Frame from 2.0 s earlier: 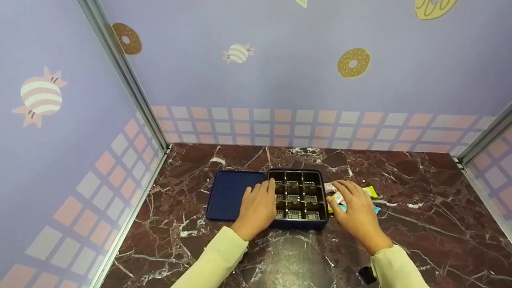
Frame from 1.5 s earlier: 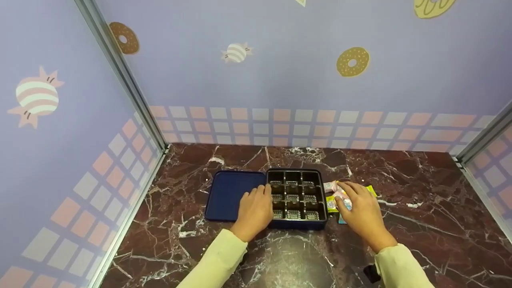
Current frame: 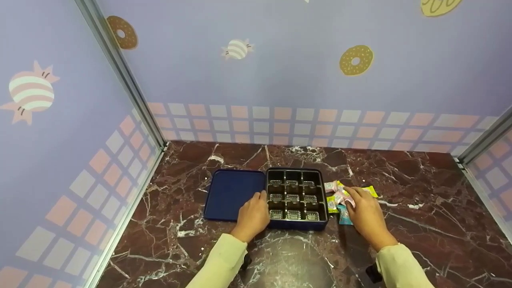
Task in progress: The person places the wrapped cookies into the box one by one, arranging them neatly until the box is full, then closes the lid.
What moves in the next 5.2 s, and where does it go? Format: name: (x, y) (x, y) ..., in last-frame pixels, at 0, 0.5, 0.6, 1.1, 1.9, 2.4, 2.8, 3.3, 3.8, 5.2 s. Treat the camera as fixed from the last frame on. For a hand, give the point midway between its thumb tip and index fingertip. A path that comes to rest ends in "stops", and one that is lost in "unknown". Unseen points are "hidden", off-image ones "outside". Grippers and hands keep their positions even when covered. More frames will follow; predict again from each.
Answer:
right hand: (342, 191) (343, 192) (343, 193) (339, 191) (335, 191) (332, 191) (333, 193) (329, 192) (327, 192) (336, 195)

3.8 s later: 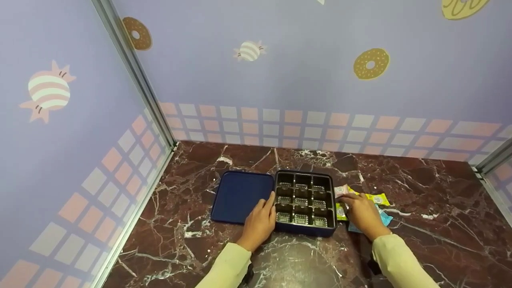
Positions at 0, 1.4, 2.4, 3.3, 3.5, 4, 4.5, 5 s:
pink wrapped cookie: hidden (351, 204) (350, 198) (347, 199) (342, 200) (339, 203) (336, 204) (331, 207)
right hand: (337, 198) (346, 201) (346, 197) (338, 197) (336, 198) (333, 201) (331, 203) (327, 205)

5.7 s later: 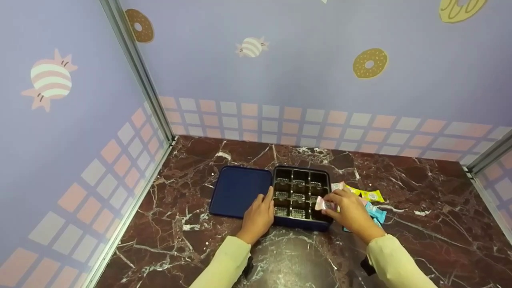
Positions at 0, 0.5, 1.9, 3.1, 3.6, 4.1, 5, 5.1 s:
pink wrapped cookie: (325, 205) (322, 208) (319, 211) (319, 214) stops
right hand: (320, 203) (317, 205) (313, 208) (312, 211) (313, 210) (312, 209) (317, 204) (318, 202)

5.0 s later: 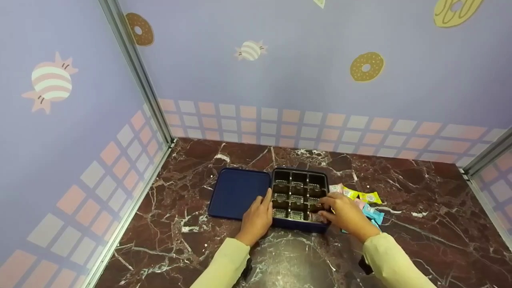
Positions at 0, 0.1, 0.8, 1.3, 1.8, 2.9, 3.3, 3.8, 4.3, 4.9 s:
right hand: (316, 205) (316, 203) (321, 201) (325, 201) (329, 201) (332, 198) (332, 193) (331, 193) stops

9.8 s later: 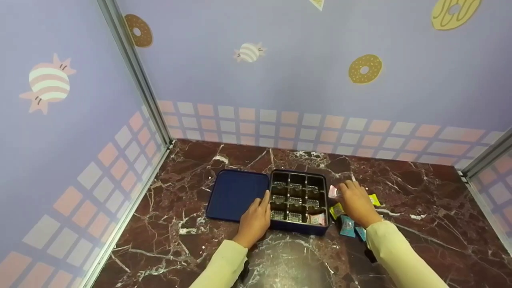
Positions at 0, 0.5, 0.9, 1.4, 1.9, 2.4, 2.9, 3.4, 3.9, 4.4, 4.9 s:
pink wrapped cookie: (335, 192) (335, 192) (335, 192) (332, 194) (328, 196) (324, 197) (319, 200) (316, 201) (312, 202) (309, 204) (305, 205)
right hand: (334, 190) (334, 191) (333, 190) (330, 192) (326, 194) (321, 196) (316, 198) (313, 199) (308, 200) (305, 202) (302, 202)

